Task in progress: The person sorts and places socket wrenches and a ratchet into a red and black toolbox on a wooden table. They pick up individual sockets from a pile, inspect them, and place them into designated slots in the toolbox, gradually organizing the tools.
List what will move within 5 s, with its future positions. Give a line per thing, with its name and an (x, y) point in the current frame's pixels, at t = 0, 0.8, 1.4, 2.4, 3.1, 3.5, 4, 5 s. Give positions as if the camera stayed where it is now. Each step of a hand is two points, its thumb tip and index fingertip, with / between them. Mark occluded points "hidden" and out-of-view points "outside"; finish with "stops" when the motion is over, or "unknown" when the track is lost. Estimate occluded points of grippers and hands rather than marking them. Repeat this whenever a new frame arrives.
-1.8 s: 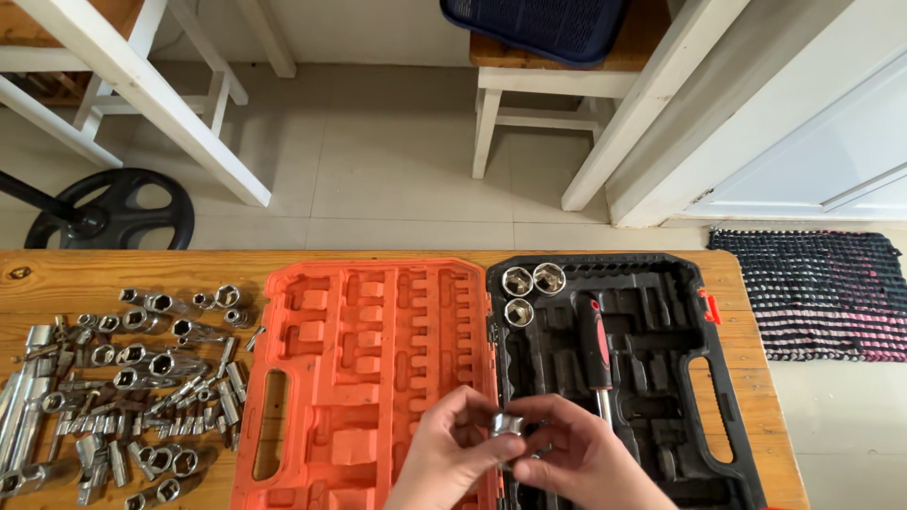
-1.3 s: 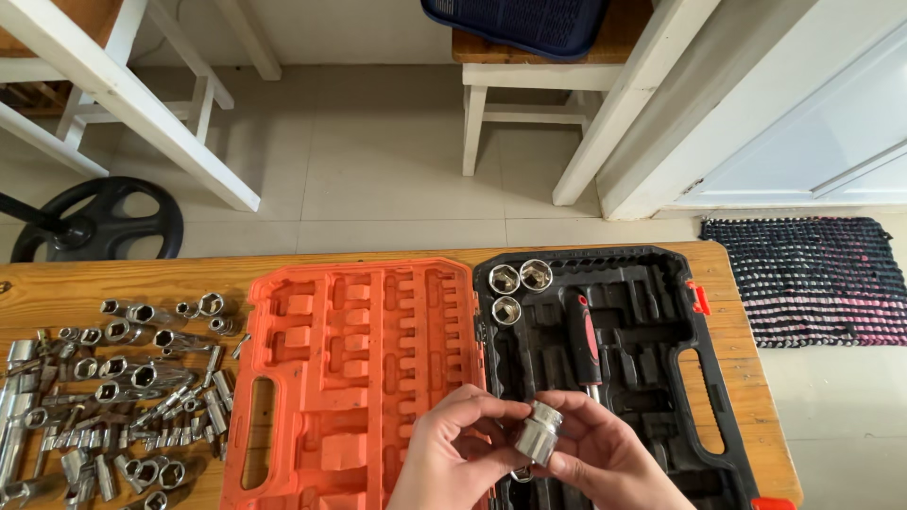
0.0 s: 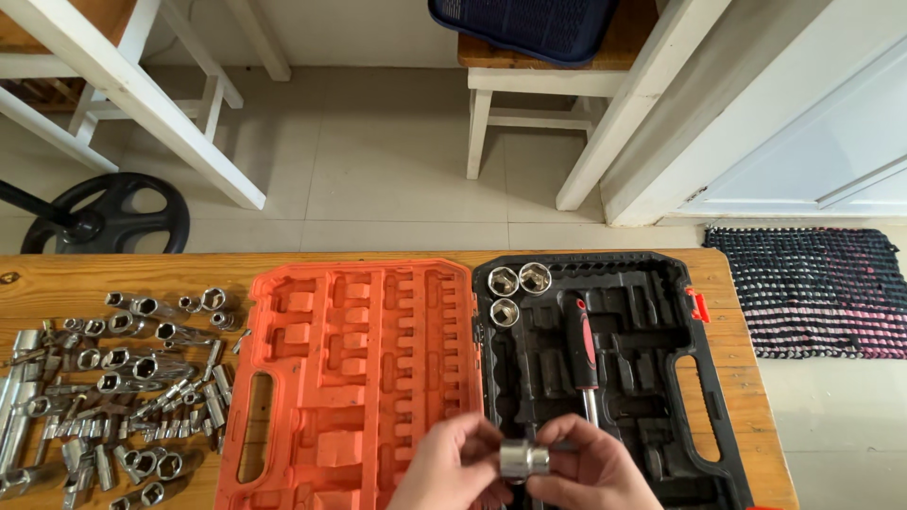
large chrome socket: (523, 459) (542, 394) (516, 429) (542, 353) (510, 340) (506, 343) (513, 343) (507, 352)
left hand: (498, 465)/(505, 450) (463, 452)/(468, 452) (494, 448)/(491, 428) (435, 440)/(442, 432) (432, 437)/(437, 430) (430, 443)/(436, 436) (427, 442)/(432, 434) (187, 416)/(193, 419)
right hand: (540, 484)/(540, 435) (549, 408)/(558, 387) (520, 446)/(545, 436) (533, 376)/(542, 350) (504, 359)/(513, 348) (504, 358)/(518, 330) (506, 363)/(526, 340) (271, 378)/(275, 361)

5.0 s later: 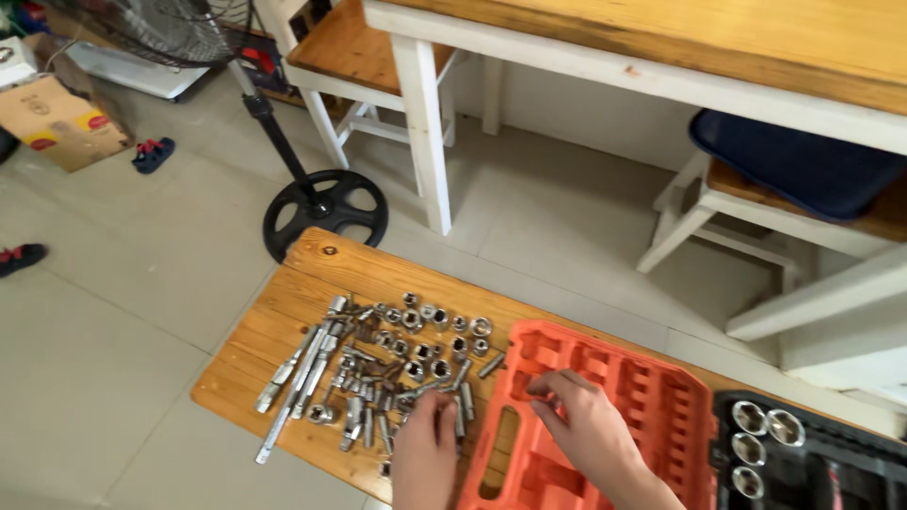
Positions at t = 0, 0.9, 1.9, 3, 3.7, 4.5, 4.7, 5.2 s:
stepped chrome socket: (480, 327) (492, 328) (582, 396) outside outside outside outside outside
wide chrome socket: (412, 320) hidden (514, 397) outside (606, 490) (610, 499) (601, 497) (603, 503)
left hand: (450, 405)/(447, 408) (416, 334)/(427, 308) (516, 421)/(503, 385) outside (622, 496)/(605, 478) (631, 507)/(609, 489) (621, 509)/(599, 488) outside/(604, 493)
right hand: (535, 405)/(535, 391) (480, 336)/(490, 314) (604, 399)/(596, 390) outside outside outside outside/(740, 504) outside/(732, 499)

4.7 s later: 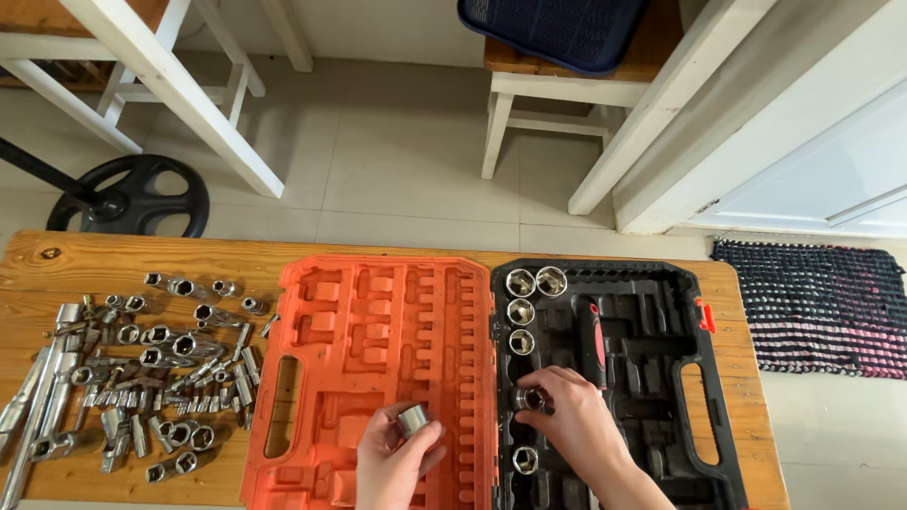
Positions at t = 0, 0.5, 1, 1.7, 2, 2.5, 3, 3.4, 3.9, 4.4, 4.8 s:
wide chrome socket: (412, 419) (417, 424) (453, 420) (541, 415) (548, 417) (556, 422) (567, 424) (542, 460) (548, 430) (521, 431) (521, 434)
left hand: (431, 423)/(417, 411) (437, 425)/(424, 413) (477, 428)/(442, 400) (536, 441)/(519, 397) (536, 442)/(526, 398) (547, 446)/(538, 403) (567, 455)/(545, 406) (536, 490)/(523, 456) (464, 460)/(462, 452) (471, 467)/(462, 457) (457, 465)/(448, 459)
right hand: (523, 418)/(523, 380) (520, 424)/(516, 378) (516, 420)/(520, 390) (563, 431)/(548, 394) (570, 434)/(558, 398) (581, 442)/(570, 400) (601, 436)/(571, 398) (552, 462)/(546, 436) (540, 446)/(553, 412) (502, 447)/(525, 410) (509, 445)/(533, 426)

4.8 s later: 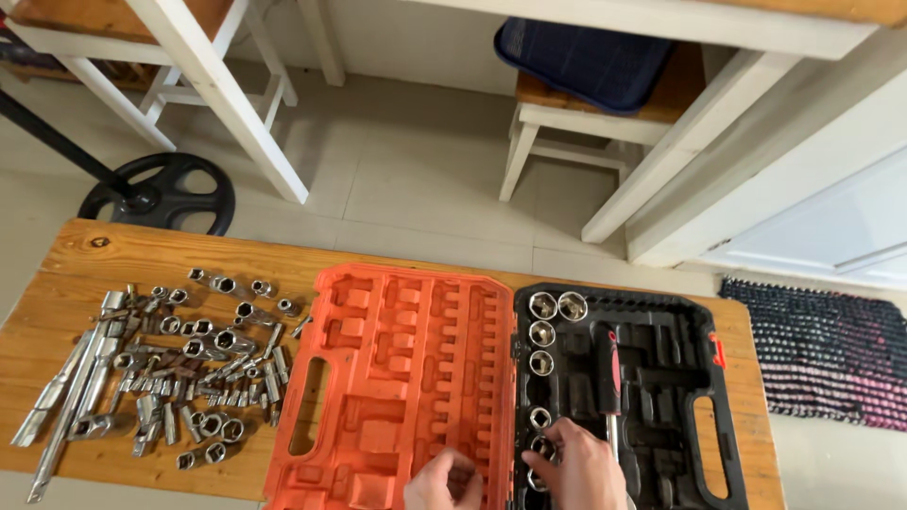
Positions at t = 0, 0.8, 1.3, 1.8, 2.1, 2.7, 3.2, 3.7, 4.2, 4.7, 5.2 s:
long chrome spark plug socket: (91, 426) (91, 426) (91, 426) (91, 426) (131, 422) (195, 414) (245, 391) (288, 405) (368, 423) (468, 474) outside
left hand: (477, 474)/(469, 467) (498, 481)/(491, 479) (526, 480)/(515, 478) (372, 431)/(364, 427) (188, 431)/(167, 400) (200, 424)/(192, 403) (233, 407)/(257, 373) (252, 396)/(282, 355) (353, 427)/(370, 398) (457, 475)/(453, 466) outside
right hand: (531, 457)/(555, 440) (537, 455)/(563, 431) (535, 458)/(562, 435) (526, 411)/(544, 408) (404, 392)/(416, 389) (277, 398)/(286, 386) (291, 396)/(291, 356) (381, 390)/(353, 396) (405, 442)/(409, 405) (481, 474)/(483, 456) outside

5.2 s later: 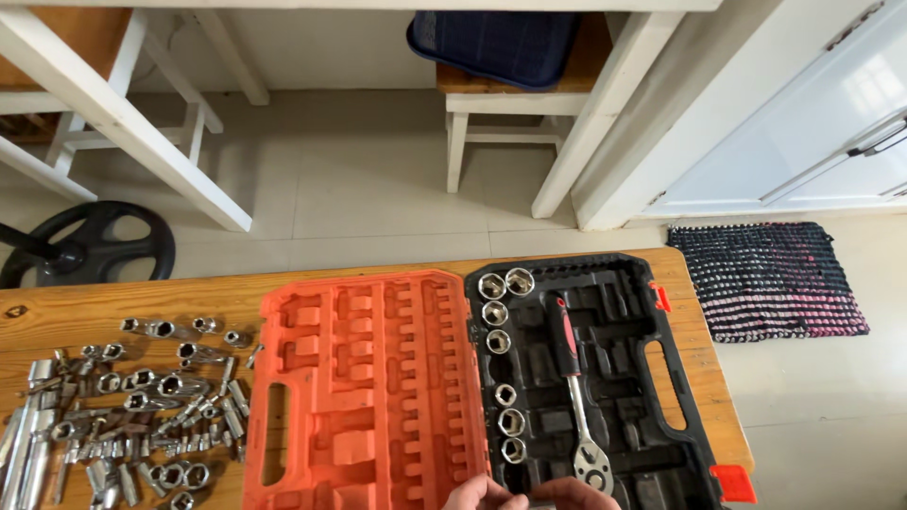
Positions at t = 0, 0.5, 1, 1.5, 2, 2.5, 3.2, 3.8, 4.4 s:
long chrome spark plug socket: (539, 506) (560, 485) (539, 472) (539, 441) (543, 445) (561, 464) (554, 489) (555, 480) (557, 476)
left hand: (519, 496)/(504, 502) (465, 474)/(461, 478) (454, 482)/(454, 485) (476, 500)/(493, 461) outside/(510, 489) outside/(499, 478) (495, 506)/(496, 498) (502, 458)/(512, 433) (506, 439)/(517, 419)
right hand: (553, 497)/(540, 491) (569, 487)/(576, 472) (536, 476)/(550, 457) (540, 445)/(553, 423) (543, 446)/(556, 427) (568, 466)/(581, 452) (556, 491)/(570, 473) (556, 485)/(572, 466) (558, 479)/(575, 464)

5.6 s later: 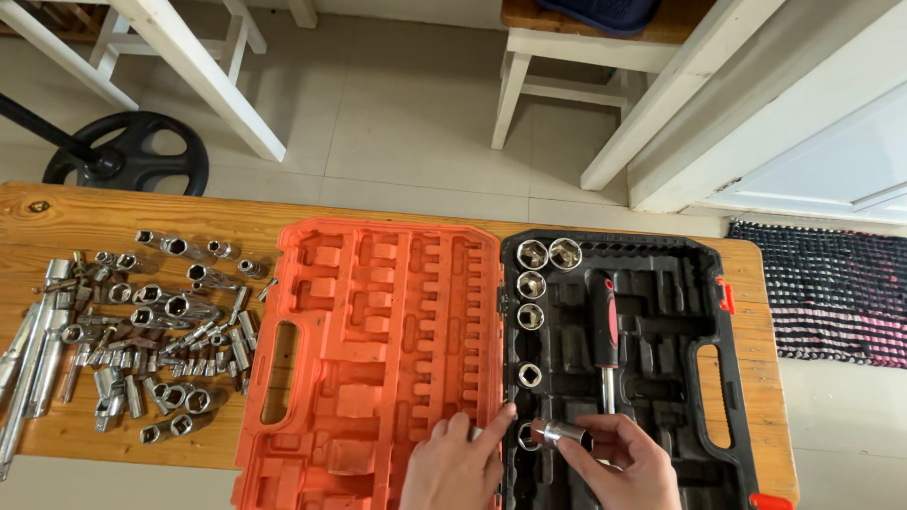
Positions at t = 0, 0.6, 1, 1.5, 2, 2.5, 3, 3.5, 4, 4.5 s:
wide chrome socket: hidden (464, 433) (475, 412) (499, 406) (534, 417) (548, 423) (546, 450) (544, 472) (555, 350) (530, 346)
long chrome spark plug socket: (563, 435) (540, 419) (539, 417) hidden hidden hidden (534, 406) stops
left hand: (491, 458)/(507, 407) (457, 434)/(460, 410) (457, 405)/(478, 407) (475, 385)/(494, 415) (523, 394)/(521, 425) (534, 395)/(532, 431) (532, 483)/(506, 484) (511, 437)/(502, 439) (499, 398)/(492, 378) (495, 405)/(490, 388)
right hand: (564, 440)/(580, 428) (519, 428)/(539, 399) (508, 420)/(535, 373) (512, 435)/(527, 400) (544, 451)/(560, 425) (548, 457)/(575, 429) (528, 486)/(528, 455) (545, 470)/(553, 439) (542, 363)/(567, 338) (520, 359)/(540, 338)

